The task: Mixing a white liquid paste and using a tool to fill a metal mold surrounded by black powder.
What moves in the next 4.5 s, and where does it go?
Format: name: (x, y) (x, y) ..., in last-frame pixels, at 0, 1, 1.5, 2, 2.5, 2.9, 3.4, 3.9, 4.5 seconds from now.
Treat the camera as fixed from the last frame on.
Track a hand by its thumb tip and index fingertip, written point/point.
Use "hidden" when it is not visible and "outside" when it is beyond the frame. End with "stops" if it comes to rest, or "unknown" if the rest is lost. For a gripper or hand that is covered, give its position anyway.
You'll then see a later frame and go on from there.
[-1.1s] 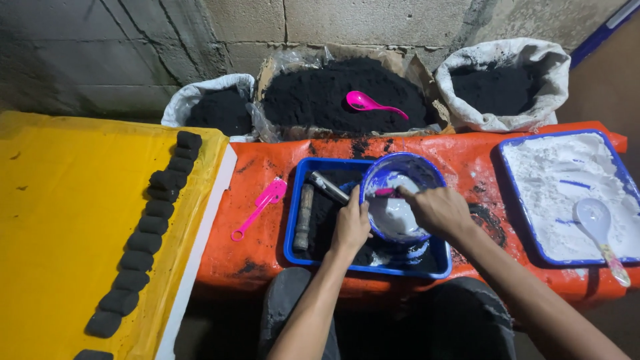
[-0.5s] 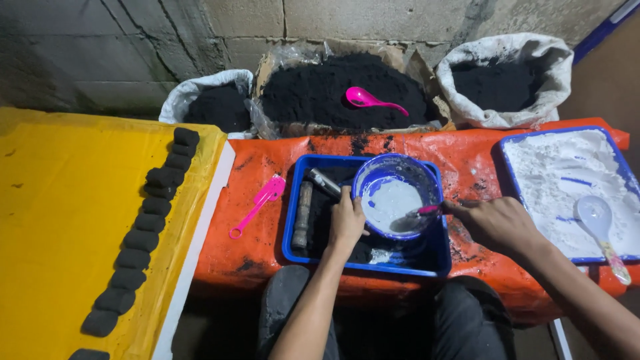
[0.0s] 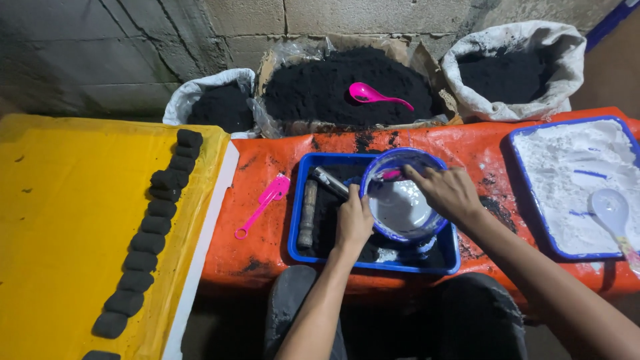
pink plastic mixing spoon: (391, 175) (430, 215) (406, 210) (398, 198) (401, 176) (423, 189) (430, 215) (407, 210) (407, 201)
right hand: (432, 185)/(406, 166) (440, 226)/(440, 228) (414, 224)/(409, 225) (400, 206)/(403, 206) (440, 191)/(419, 172) (455, 206)/(444, 192) (437, 225)/(434, 223) (415, 222)/(412, 218) (441, 210)/(430, 206)

